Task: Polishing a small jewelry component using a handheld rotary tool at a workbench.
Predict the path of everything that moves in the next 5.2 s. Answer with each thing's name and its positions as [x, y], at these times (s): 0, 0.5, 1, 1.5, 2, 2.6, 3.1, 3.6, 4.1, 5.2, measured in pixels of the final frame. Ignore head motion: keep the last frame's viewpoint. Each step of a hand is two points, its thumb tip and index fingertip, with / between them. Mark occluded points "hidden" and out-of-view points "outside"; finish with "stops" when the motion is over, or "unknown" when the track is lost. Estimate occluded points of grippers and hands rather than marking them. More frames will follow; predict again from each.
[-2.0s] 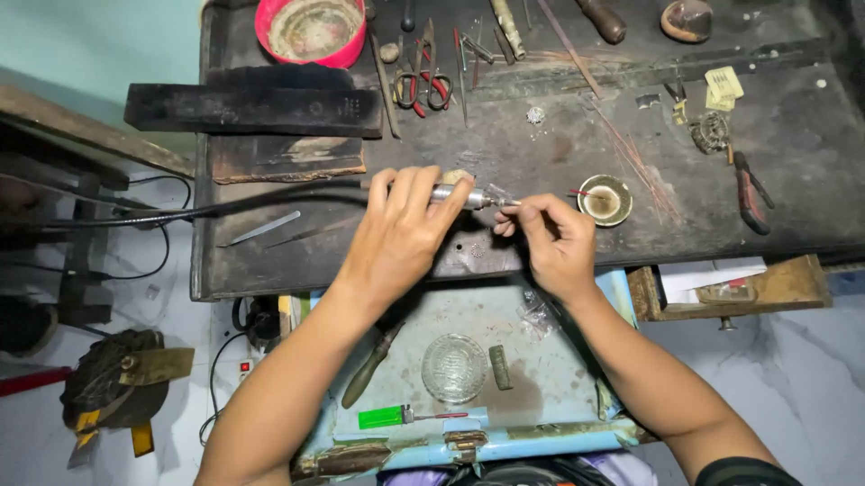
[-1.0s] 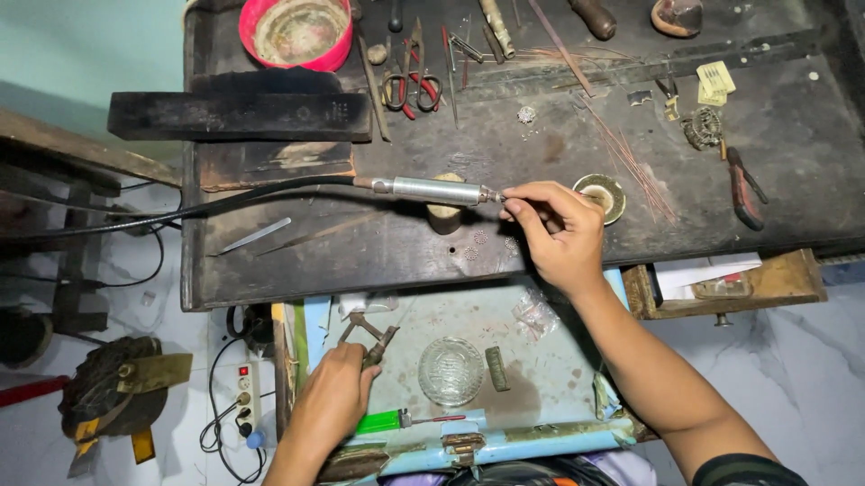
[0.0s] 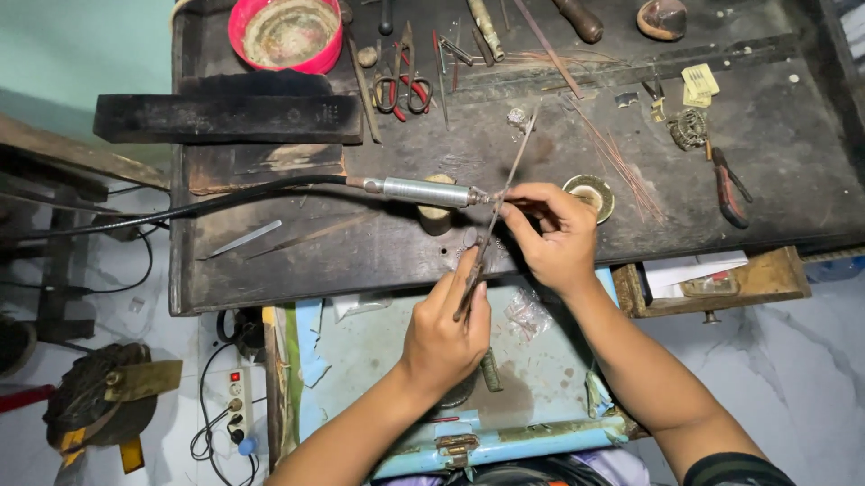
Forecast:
jeweler's saw with wooden handle: [487, 243] [480, 237] [489, 248] [483, 248] [473, 247] [474, 246] [470, 245] [472, 252] stops
left hand: [480, 282]/[483, 244] [475, 278]/[475, 238] [475, 279]/[472, 236] [474, 287]/[472, 240] [475, 288]/[469, 248] [478, 297]/[469, 256] [476, 294]/[467, 254] [478, 297]/[468, 256] [481, 309]/[471, 269] [479, 312]/[468, 271]
right hand: [502, 202]/[508, 194] [500, 202]/[497, 202] [499, 206]/[498, 204] [503, 202]/[503, 206] [498, 199]/[497, 205] [495, 193]/[492, 200] stops

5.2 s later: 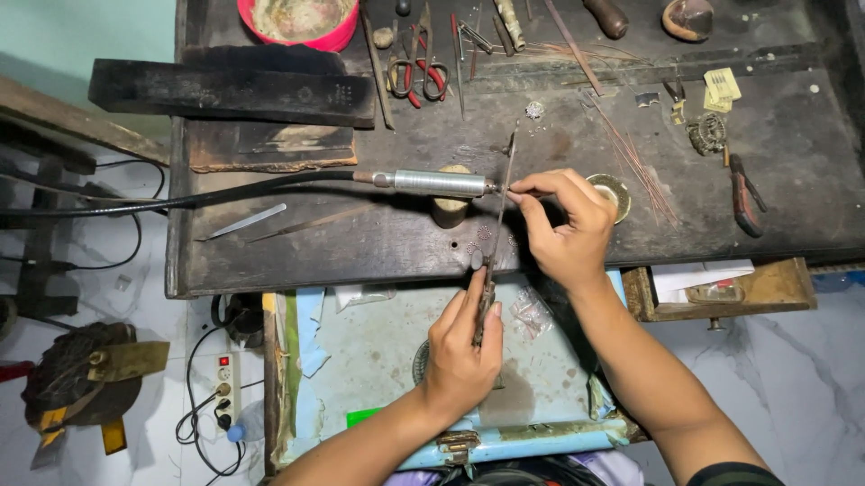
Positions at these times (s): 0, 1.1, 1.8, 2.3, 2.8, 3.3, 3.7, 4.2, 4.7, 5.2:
silver flex-shaft rotary handpiece: [435, 184] [434, 183] [433, 184] [433, 181] [433, 185] [431, 185] [428, 187] [436, 219] [453, 271] [433, 283]
jeweler's saw with wooden handle: [492, 254] [492, 250] [489, 250] [488, 254] [415, 317] [329, 348] [343, 319] [332, 311] stops
left hand: [493, 309]/[483, 267] [492, 305]/[482, 265] [492, 307]/[479, 266] [493, 309]/[485, 269] [456, 367]/[448, 321] [336, 408]/[345, 389] [372, 352]/[358, 353] [448, 260]/[458, 226] [469, 290]/[487, 255] [455, 302]/[464, 265]
right hand: [522, 185]/[516, 190] [513, 187]/[514, 188] [511, 185]/[514, 186] [512, 182]/[517, 181] [512, 184]/[515, 185] [509, 183]/[506, 186] [505, 180]/[505, 183] [498, 212]/[497, 216] [499, 257]/[498, 250] [481, 272]/[481, 229]

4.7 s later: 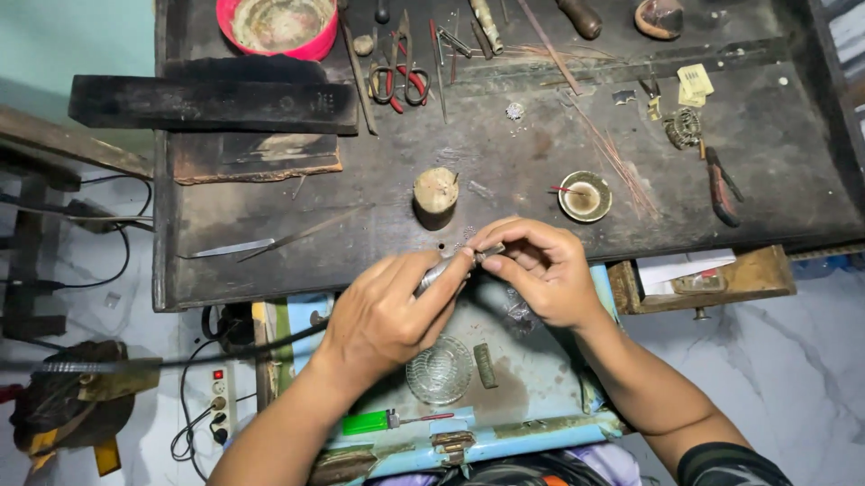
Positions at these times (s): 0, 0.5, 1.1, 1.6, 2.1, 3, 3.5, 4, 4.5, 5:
silver flex-shaft rotary handpiece: [438, 273] [420, 285] [418, 296] [413, 300] [414, 306] [420, 318] [423, 316] [423, 316] [396, 276] [390, 256]
left hand: [454, 291]/[471, 255] [442, 303]/[449, 266] [436, 311]/[451, 275] [439, 310]/[445, 278] [434, 312]/[442, 276] [441, 325]/[450, 301] [442, 326]/[457, 298] [440, 327]/[454, 300] [417, 282]/[404, 264] [406, 265]/[393, 247]
right hand: [483, 257]/[482, 250] [467, 273]/[464, 230] [475, 278]/[492, 246] [469, 288]/[482, 249] [460, 287]/[470, 244] [473, 295]/[474, 259] [475, 294]/[477, 263] [500, 265]/[510, 244] [533, 184]/[534, 163] [489, 209]/[484, 190]

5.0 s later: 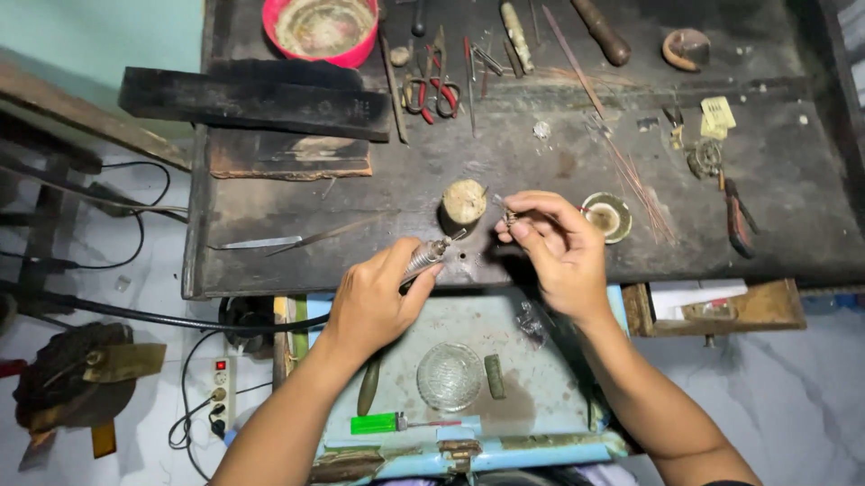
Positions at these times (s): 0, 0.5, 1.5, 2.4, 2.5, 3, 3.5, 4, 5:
silver flex-shaft rotary handpiece: [418, 262] [442, 265] [450, 272] [447, 271] [448, 273] [450, 274] [450, 273] [443, 266] [448, 274]
small ornate metal ring: [510, 216] [505, 233] [493, 243] stops
left hand: [432, 272]/[421, 254] [453, 277]/[444, 258] [459, 287]/[447, 271] [455, 284]/[442, 270] [460, 288]/[446, 275] [459, 288]/[447, 273] [460, 289]/[448, 274] [451, 280]/[440, 269] [459, 288]/[447, 274]
right hand: [517, 224]/[513, 206] [508, 241]/[514, 223] [496, 249]/[507, 236] [494, 249]/[503, 240] [495, 248]/[503, 240] [494, 248]/[500, 240] [493, 247]/[498, 241] [496, 242]/[496, 231] [494, 249]/[498, 238]

